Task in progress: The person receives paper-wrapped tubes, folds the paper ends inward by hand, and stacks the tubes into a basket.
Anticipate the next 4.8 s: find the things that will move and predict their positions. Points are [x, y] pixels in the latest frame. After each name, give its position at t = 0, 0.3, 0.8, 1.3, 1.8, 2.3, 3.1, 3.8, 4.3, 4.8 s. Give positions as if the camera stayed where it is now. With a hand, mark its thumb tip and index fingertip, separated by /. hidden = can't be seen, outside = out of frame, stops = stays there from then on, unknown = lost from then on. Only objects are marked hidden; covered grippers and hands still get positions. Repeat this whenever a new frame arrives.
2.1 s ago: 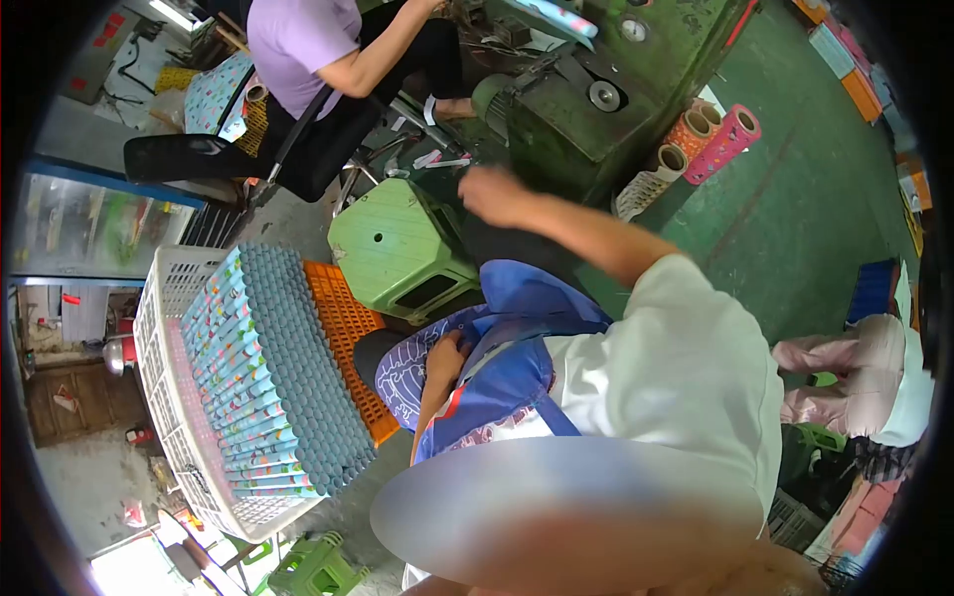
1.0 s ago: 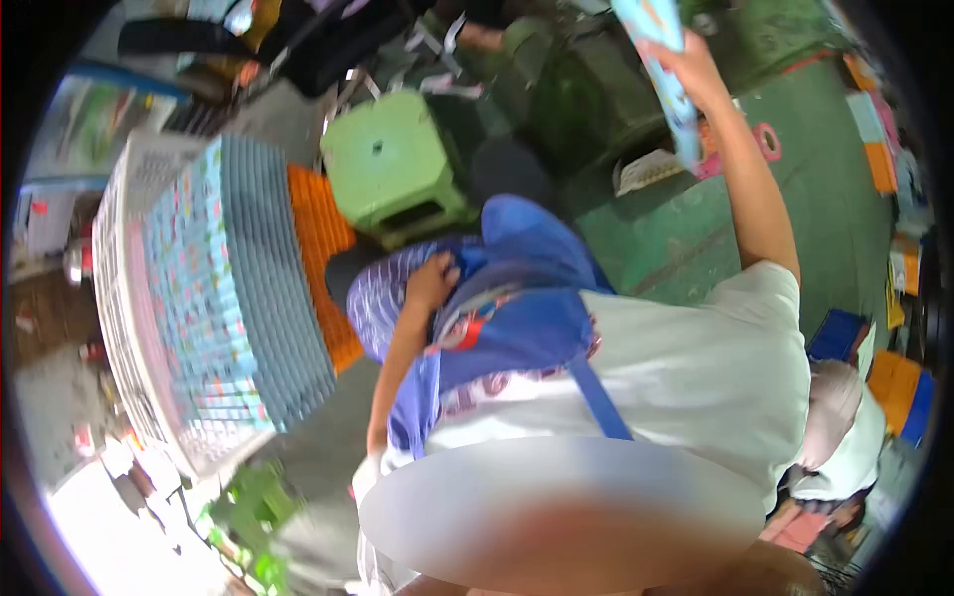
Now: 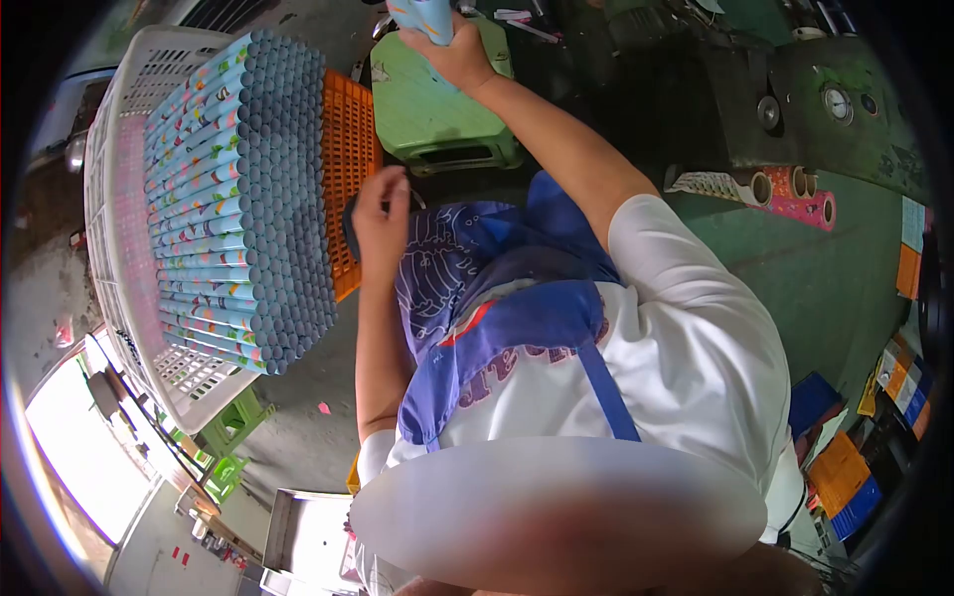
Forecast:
light blue patterned paper-wrapped tube: [429, 22] [409, 10] outside [436, 64] [415, 175] [387, 195] [248, 267] [241, 289] [235, 289] hidden
left hand: [404, 182]/[401, 170] [264, 41]/[256, 13] outside [382, 75]/[389, 40] [338, 186]/[334, 165] [343, 215]/[328, 196] [276, 346]/[256, 347] [259, 367]/[246, 369] [260, 366]/[245, 368] [317, 350]/[304, 348]
right hand: [398, 38]/[411, 15] [398, 57]/[410, 38] [398, 50]/[419, 42] [428, 67]/[440, 51] [436, 141]/[434, 125] [424, 172]/[414, 151] [215, 288]/[215, 274] [198, 315]/[189, 300] [196, 304]/[194, 294] [214, 244]/[208, 235]

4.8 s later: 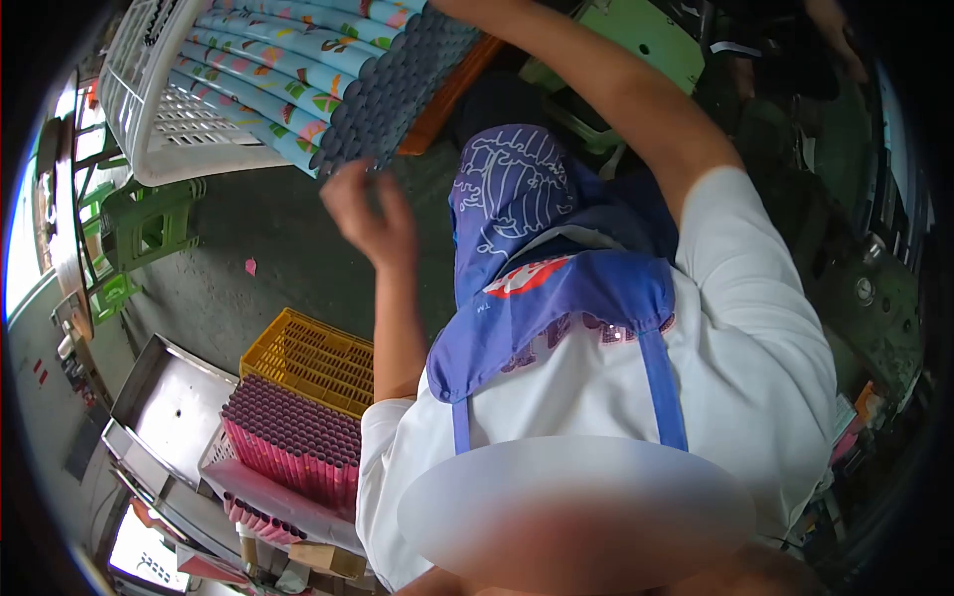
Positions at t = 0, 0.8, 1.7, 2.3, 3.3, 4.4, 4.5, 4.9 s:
light blue patterned paper-wrapped tube: hidden hidden [868, 292] hidden [760, 53] [842, 85] [850, 84] [827, 70]
left hand: [417, 173]/[406, 160] [603, 197]/[607, 183] [599, 199]/[595, 186] [603, 196]/[599, 184] [614, 182]/[615, 174] unknown
right hand: outside [600, 187]/[593, 179] [862, 210]/[864, 214] [855, 266]/[858, 272] [706, 23]/[716, 18] [710, 32]/[712, 33] [714, 30]/[716, 31] [706, 27]/[710, 31]

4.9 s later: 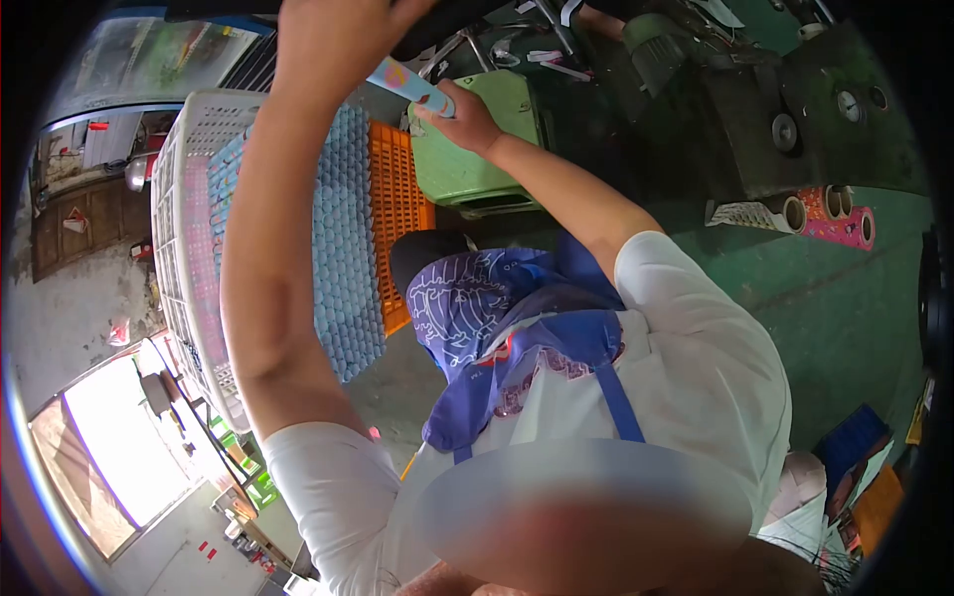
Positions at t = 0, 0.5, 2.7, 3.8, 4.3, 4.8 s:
light blue patterned paper-wrapped tube: [398, 79] [424, 192] [307, 296] [294, 301] [293, 305] hidden
left hand: [449, 2]/outside [379, 241]/[371, 212] [303, 378]/[291, 379] [302, 378]/[293, 377] [302, 378]/[292, 376] [485, 366]/[487, 353]
right hand: [419, 114]/[434, 104] [451, 169]/[447, 155] [255, 311]/[257, 304] [248, 312]/[247, 305] [244, 318]/[242, 311] [300, 235]/[298, 232]

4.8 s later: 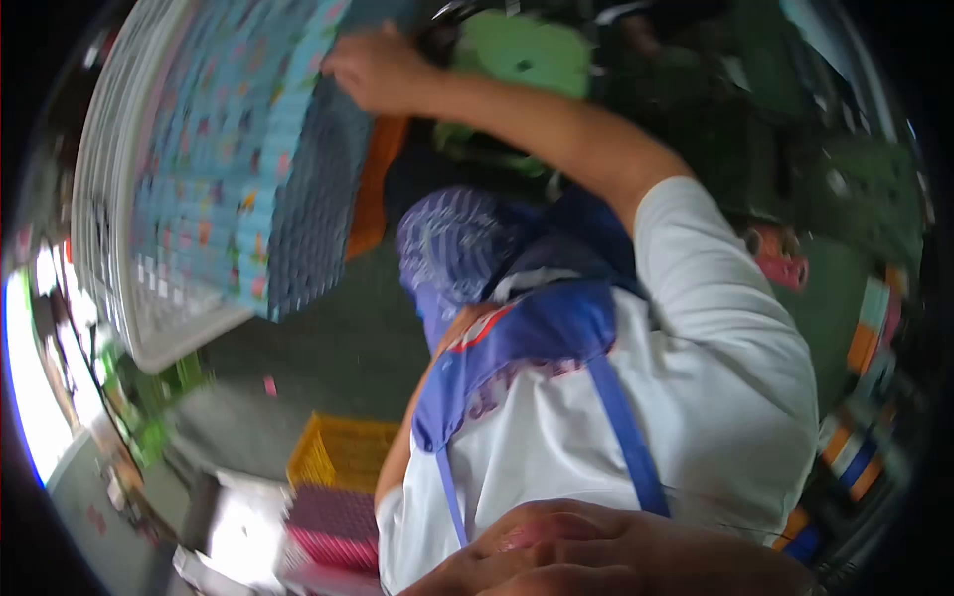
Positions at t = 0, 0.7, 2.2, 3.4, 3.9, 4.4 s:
left hand: [487, 309]/[493, 294] [556, 218]/[554, 207] [436, 213]/[423, 185] [477, 230]/[478, 224] [527, 208]/[527, 207] [527, 206]/[527, 205]
right hand: [340, 75]/[333, 74] [668, 130]/[662, 130] [554, 212]/[555, 208] [549, 190]/[548, 180] [814, 106]/[816, 102] [807, 172]/[811, 178]

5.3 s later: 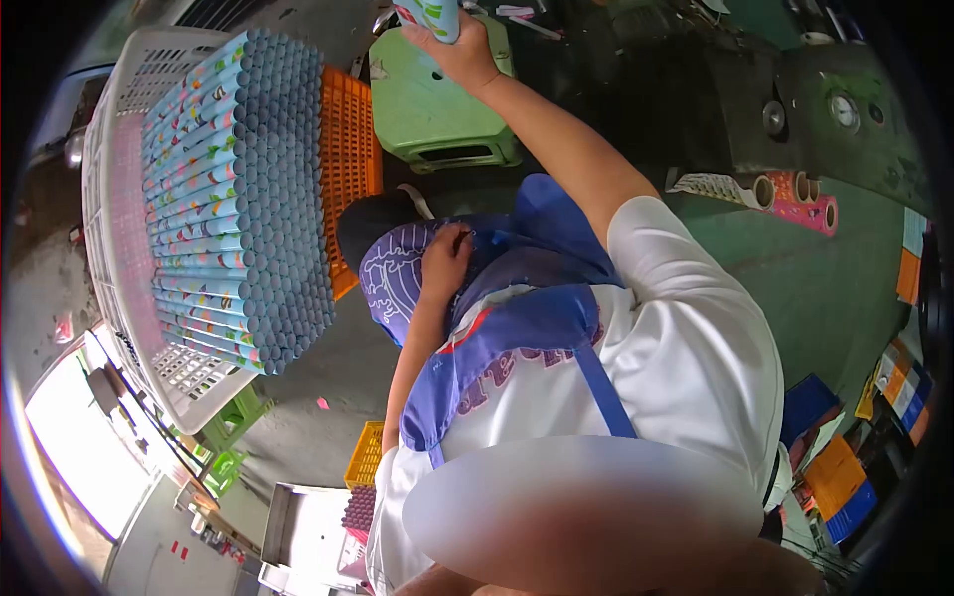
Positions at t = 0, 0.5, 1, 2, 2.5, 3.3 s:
light blue patterned paper-wrapped tube: [435, 19] [428, 26] outside outside [347, 63] [339, 206]
left hand: [467, 239]/[467, 229] [387, 192]/[388, 182] unknown
right hand: [406, 38]/[415, 14] [404, 45]/[411, 26] [402, 55]/[417, 47] [398, 56]/[422, 51] [401, 78]/[416, 64] [381, 196]/[377, 177]

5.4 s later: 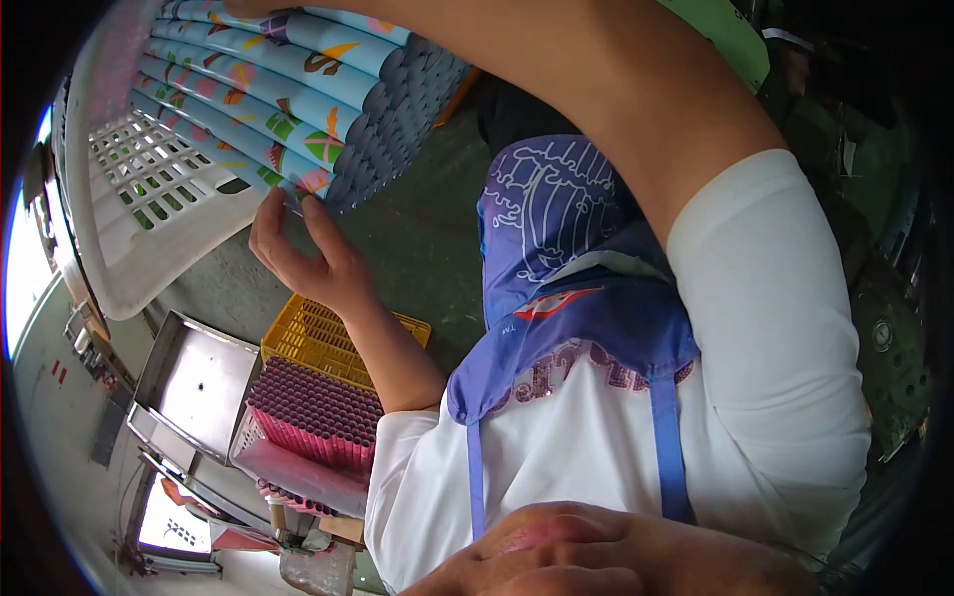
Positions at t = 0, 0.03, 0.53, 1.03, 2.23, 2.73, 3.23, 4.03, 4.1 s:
light blue patterned paper-wrapped tube: hidden hidden hidden hidden hidden [907, 289] [845, 327] [832, 79] [823, 71]
left hand: [308, 201]/[278, 192] [308, 201]/[277, 192] [311, 202]/[277, 191] [522, 205]/[516, 181] [652, 230]/[651, 216] [659, 222]/[656, 209] [657, 218]/[655, 209] [656, 217]/[656, 202] [658, 216]/[657, 201]
right hand: outside outside outside outside [693, 196]/[689, 188] [903, 285]/[901, 288] [856, 315]/[860, 315] [819, 75]/[826, 60] [809, 65]/[816, 52]

